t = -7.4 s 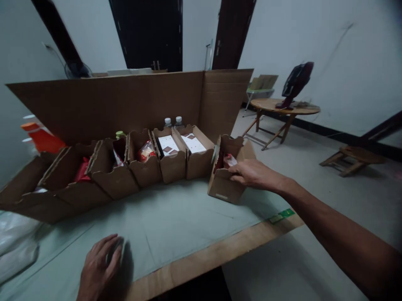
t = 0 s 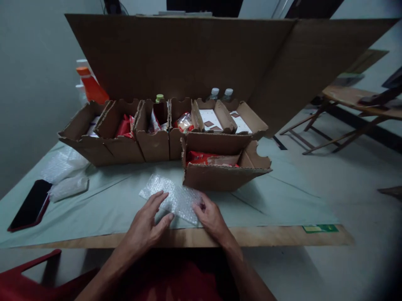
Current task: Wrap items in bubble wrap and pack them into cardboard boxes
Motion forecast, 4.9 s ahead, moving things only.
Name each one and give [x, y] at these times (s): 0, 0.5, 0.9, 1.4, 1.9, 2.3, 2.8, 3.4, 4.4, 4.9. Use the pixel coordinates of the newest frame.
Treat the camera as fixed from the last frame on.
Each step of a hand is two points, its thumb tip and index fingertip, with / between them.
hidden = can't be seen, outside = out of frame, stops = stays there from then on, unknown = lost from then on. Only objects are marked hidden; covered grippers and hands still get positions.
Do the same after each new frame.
cardboard box with red snack packets: [221, 167] [221, 166] [234, 177] [233, 164] stops
short bubble wrap sheet: [174, 198] [172, 195] [172, 195] [179, 204] [171, 213] [159, 214] [170, 214] [165, 218] [167, 202] [167, 198]
left hand: [170, 214]/[169, 194] [197, 182]/[194, 171] [205, 197]/[203, 179] [155, 182]/[152, 172] [141, 208]/[140, 210] [140, 212]/[142, 205] [148, 216]/[153, 216] [135, 220]/[136, 222] [154, 223]/[160, 211] [156, 210]/[157, 195]
right hand: [195, 204]/[191, 193] [237, 189]/[242, 179] [247, 190]/[252, 186] [247, 202]/[247, 193] [193, 221]/[189, 211] [176, 216]/[170, 208] [211, 222]/[206, 213] [190, 212]/[187, 210] [185, 228]/[180, 214] [177, 217]/[169, 214]

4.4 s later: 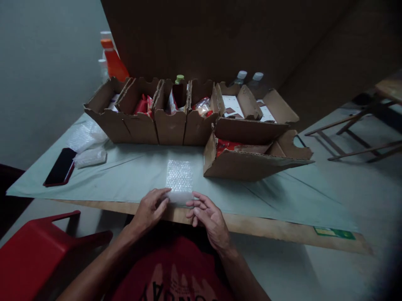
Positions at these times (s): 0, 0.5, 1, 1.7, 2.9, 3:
short bubble wrap sheet: [179, 182] [178, 179] [177, 184] [170, 187] [225, 204] [279, 182]
left hand: [165, 199]/[171, 189] [167, 188]/[169, 175] [169, 187]/[171, 178] [165, 184]/[164, 176] [206, 195]/[212, 172] [219, 174]/[223, 147]
right hand: [195, 207]/[190, 195] [187, 198]/[179, 194] [187, 195]/[183, 189] [176, 193]/[173, 187] [235, 205]/[232, 203] [286, 184]/[286, 178]

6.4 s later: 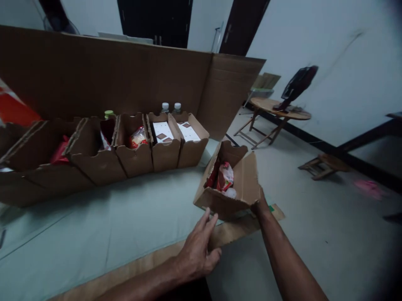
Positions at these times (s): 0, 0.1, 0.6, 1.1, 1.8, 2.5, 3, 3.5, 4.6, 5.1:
cardboard box with red snack packets: [227, 182] [230, 183] [230, 163] [216, 137] [210, 136] stops
cardboard box with white carton: [191, 140] [191, 140] [191, 140] [191, 140] [191, 140] [220, 186] [220, 195] [154, 186] [154, 172] [154, 172]
left hand: [214, 256]/[214, 218] [208, 250]/[213, 223] [169, 209]/[174, 203] [170, 208]/[175, 203] [170, 207]/[174, 203] [162, 201]/[164, 192] [185, 201]/[179, 184] [128, 214]/[127, 205] outside outside
right hand: [238, 183]/[235, 174] [240, 194]/[238, 184] [225, 186]/[227, 180] [217, 155]/[213, 147] [222, 150]/[221, 145] [249, 212]/[242, 206] [231, 226]/[232, 212] [179, 199]/[179, 188] unknown

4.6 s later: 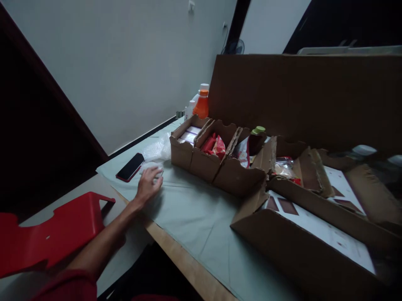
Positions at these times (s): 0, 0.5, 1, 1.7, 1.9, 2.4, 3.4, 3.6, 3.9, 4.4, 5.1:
long bubble wrap strip: [153, 170] [156, 154] [203, 267] outside outside outside [261, 298] [258, 295] outside [218, 274] [225, 236]
left hand: [163, 178]/[165, 172] [153, 153]/[155, 151] [191, 229]/[188, 230] [222, 275]/[218, 271] [215, 273]/[213, 270] [190, 232]/[185, 228] [189, 228]/[186, 226] [185, 230]/[186, 232] [203, 195]/[206, 198] [177, 267]/[196, 252] [197, 237]/[204, 214]

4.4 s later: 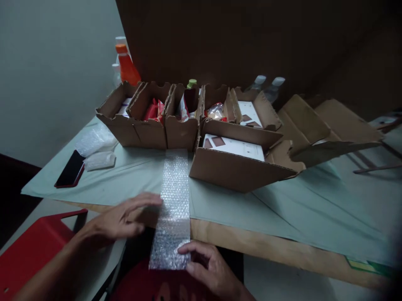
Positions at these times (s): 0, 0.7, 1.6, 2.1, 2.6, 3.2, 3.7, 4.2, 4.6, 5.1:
long bubble wrap strip: [173, 211] [176, 182] [171, 183] [174, 189] [174, 198] [171, 213] [206, 216] [302, 155] [273, 154] [271, 155]
left hand: [146, 226]/[161, 206] [166, 196]/[166, 176] [162, 201]/[164, 187] [164, 199]/[167, 188] [164, 200]/[165, 188] [168, 212]/[160, 189] [182, 211]/[180, 191] [208, 159]/[222, 148] [208, 160]/[219, 152] [208, 160]/[219, 152]
right hand: [187, 266]/[179, 253] [188, 218]/[179, 205] [181, 207]/[174, 203] [181, 212]/[176, 203] [178, 216]/[175, 202] [180, 216]/[178, 209] [224, 223]/[218, 211] [319, 153]/[318, 150] [281, 149]/[276, 149] [276, 158]/[272, 159]

